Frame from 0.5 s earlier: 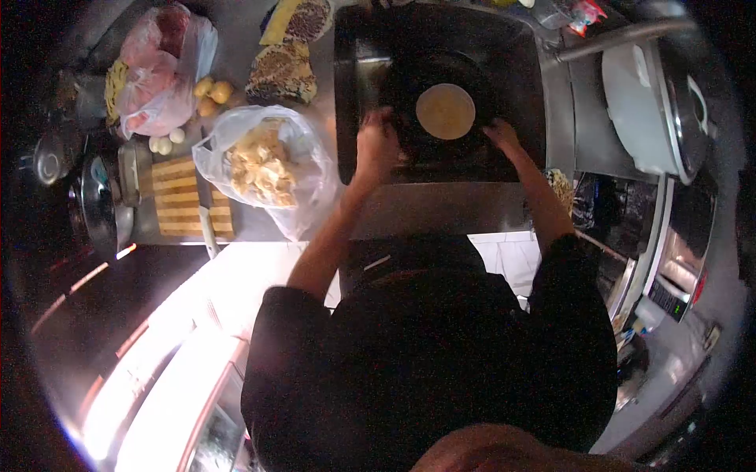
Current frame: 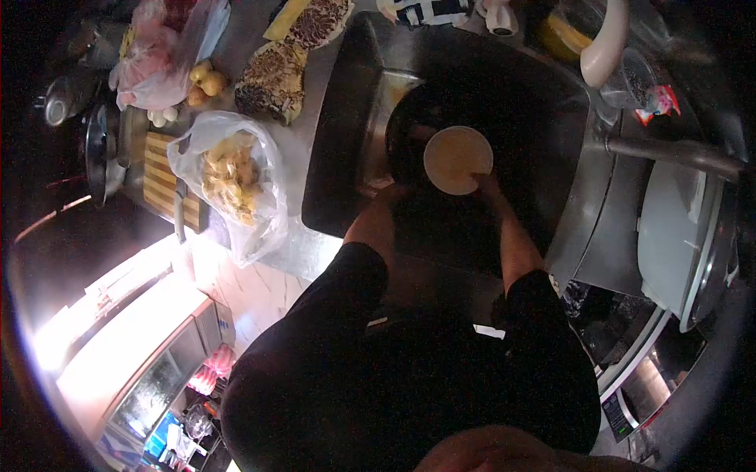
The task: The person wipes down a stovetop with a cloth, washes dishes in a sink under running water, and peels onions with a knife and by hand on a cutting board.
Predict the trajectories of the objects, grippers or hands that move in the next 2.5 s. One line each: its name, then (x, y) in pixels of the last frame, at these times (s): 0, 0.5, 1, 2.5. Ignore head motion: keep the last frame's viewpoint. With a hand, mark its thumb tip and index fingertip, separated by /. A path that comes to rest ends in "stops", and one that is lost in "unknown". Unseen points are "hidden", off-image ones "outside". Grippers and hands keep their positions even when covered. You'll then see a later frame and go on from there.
black wok: (442, 139) (447, 140) (415, 131) (420, 134)
small white bowl: (458, 159) (484, 155) (487, 184) (482, 199)
left hand: (404, 184)/(399, 180) (406, 158)/(398, 150) (393, 120)/(393, 117) (365, 128)/(359, 134)
right hand: (472, 169)/(475, 161) (500, 170)/(507, 162) (505, 156)/(506, 147) (629, 69)/(632, 61)

